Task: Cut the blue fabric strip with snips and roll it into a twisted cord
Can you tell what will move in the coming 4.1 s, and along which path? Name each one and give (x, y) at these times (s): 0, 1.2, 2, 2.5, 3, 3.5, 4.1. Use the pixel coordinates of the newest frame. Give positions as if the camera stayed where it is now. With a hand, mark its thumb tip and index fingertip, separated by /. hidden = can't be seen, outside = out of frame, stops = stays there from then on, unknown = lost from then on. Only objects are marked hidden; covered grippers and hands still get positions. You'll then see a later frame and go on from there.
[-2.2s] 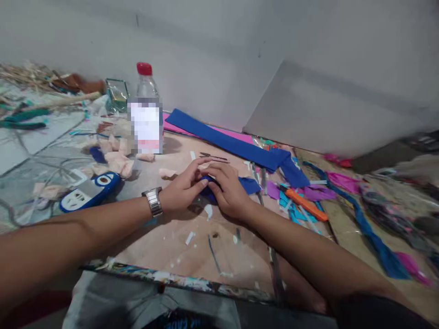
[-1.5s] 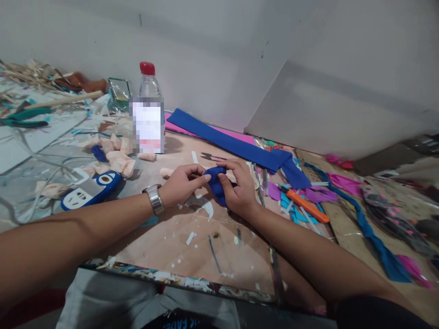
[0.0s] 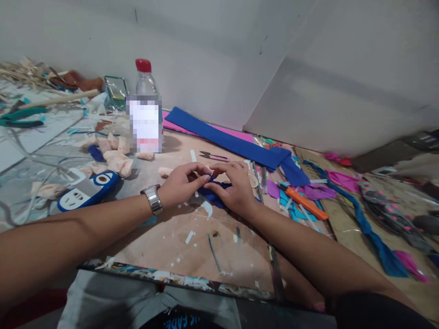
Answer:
small blue fabric piece: (213, 191) (209, 185) (210, 182) (210, 182) (208, 184) (208, 182) (206, 188)
left hand: (212, 176)/(211, 175) (207, 170)/(209, 172) (207, 171)/(209, 163) (208, 173)/(211, 165) (209, 176)/(217, 164) (207, 173)/(213, 162) (209, 178)/(215, 155)
right hand: (204, 183)/(209, 169) (211, 178)/(211, 177) (212, 177)/(211, 174) (211, 176)/(214, 177) (210, 178)/(203, 171) (211, 176)/(213, 175) (210, 180)/(199, 172)

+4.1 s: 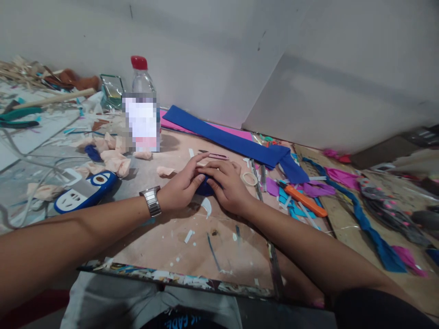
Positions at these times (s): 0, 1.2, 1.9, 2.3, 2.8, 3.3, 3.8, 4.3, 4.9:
small blue fabric piece: (205, 186) (211, 171) (212, 173) (210, 181) (205, 180) (205, 181) (205, 179) stops
left hand: (208, 177)/(213, 153) (201, 163)/(197, 171) (209, 170)/(203, 177) (209, 173)/(206, 164) (206, 169)/(204, 164) (204, 169)/(205, 167) (208, 171)/(205, 163) (209, 171)/(210, 167) (213, 176)/(208, 167)
right hand: (208, 179)/(198, 171) (223, 169)/(220, 162) (225, 169)/(221, 161) (212, 175)/(207, 169) (209, 176)/(209, 167) (210, 175)/(212, 177) (209, 174)/(211, 173) (211, 173)/(213, 175) (210, 173)/(214, 175)

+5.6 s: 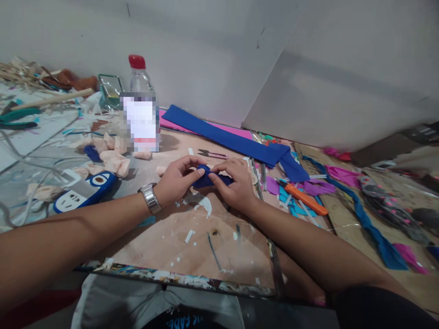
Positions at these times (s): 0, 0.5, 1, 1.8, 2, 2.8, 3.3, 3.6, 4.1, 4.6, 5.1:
left hand: (206, 170)/(206, 166) (210, 173)/(209, 168) (208, 170)/(205, 166) (212, 175)/(213, 167) (209, 170)/(209, 163) (207, 176)/(214, 158) (209, 175)/(213, 159) (205, 168)/(205, 159) (203, 168)/(205, 163) (204, 171)/(208, 166) (207, 173)/(210, 154)
right hand: (210, 174)/(212, 174) (209, 174)/(213, 174) (210, 174)/(212, 174) (209, 174)/(214, 174) (209, 174)/(212, 175) (207, 177)/(203, 168) (208, 178)/(204, 172) (207, 178)/(207, 167) (210, 175)/(211, 175) (210, 175)/(212, 173) (208, 179)/(201, 171)

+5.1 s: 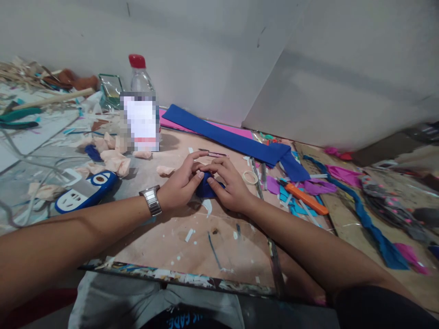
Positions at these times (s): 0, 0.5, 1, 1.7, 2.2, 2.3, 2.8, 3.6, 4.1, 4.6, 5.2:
small blue fabric piece: (205, 186) (204, 188) (206, 183) (206, 180) (203, 181) (204, 182) (207, 182) (203, 187) (205, 173) (208, 162) (208, 162)
left hand: (208, 173)/(211, 154) (206, 175)/(215, 158) (208, 175)/(211, 158) (210, 176)/(213, 162) (204, 168)/(207, 166) (204, 168)/(207, 166) (206, 171)/(210, 168) (206, 175)/(211, 162) (206, 176)/(211, 162) (207, 166)/(197, 170) (201, 170)/(195, 162)
right hand: (209, 179)/(201, 170) (206, 182)/(199, 174) (208, 179)/(204, 170) (207, 178)/(206, 169) (205, 177)/(210, 176) (207, 176)/(210, 176) (212, 172)/(213, 173) (206, 181)/(199, 169) (214, 172)/(210, 163) (217, 165)/(217, 158) (217, 164)/(216, 160)

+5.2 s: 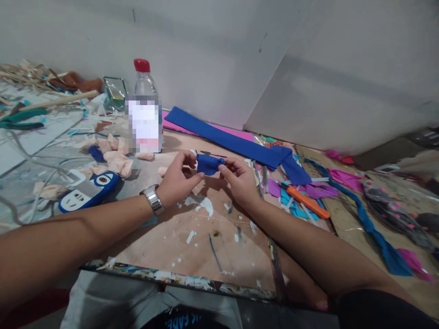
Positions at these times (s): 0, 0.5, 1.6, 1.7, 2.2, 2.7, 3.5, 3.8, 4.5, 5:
small blue fabric piece: (209, 164) (211, 181) (209, 185) (209, 186) (211, 188) (210, 191) (209, 188) (207, 186) (207, 191) (207, 196)
left hand: (203, 172)/(197, 164) (212, 178)/(216, 169) (209, 177)/(213, 173) (209, 178)/(213, 174) (207, 179)/(213, 177) (210, 176)/(214, 172) (208, 176)/(216, 170) (207, 173)/(214, 168) (210, 175)/(215, 174) (213, 182)/(221, 180)
right hand: (219, 166)/(217, 162) (214, 177)/(212, 163) (214, 177)/(215, 167) (214, 177)/(215, 168) (210, 176)/(214, 168) (208, 177)/(212, 169) (209, 178)/(211, 179) (207, 178)/(209, 180) (206, 191)/(204, 203) (198, 197)/(202, 204)

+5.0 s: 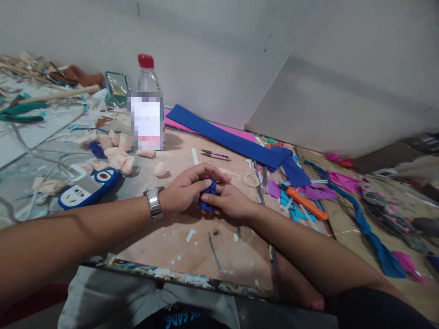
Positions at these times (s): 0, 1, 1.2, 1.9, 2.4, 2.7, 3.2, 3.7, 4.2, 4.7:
small blue fabric piece: (208, 195) (208, 195) (208, 196) (202, 179) (206, 185) (212, 196) (225, 180) (222, 184) (220, 184) (218, 181)
left hand: (214, 181)/(222, 180) (214, 183)/(221, 179) (215, 183)/(220, 179) (204, 167)/(204, 166) (210, 172)/(209, 168) (220, 187)/(224, 180) (221, 191)/(216, 194) (218, 195)/(216, 197) (218, 190)/(213, 196) (220, 188)/(216, 196)
right hand: (199, 196)/(202, 203) (200, 200)/(202, 200) (199, 195)/(203, 197) (185, 220)/(182, 206) (208, 185)/(211, 199) (201, 197)/(205, 204) (214, 184)/(216, 185) (210, 187)/(215, 188) (213, 182)/(217, 187) (216, 180)/(214, 185)

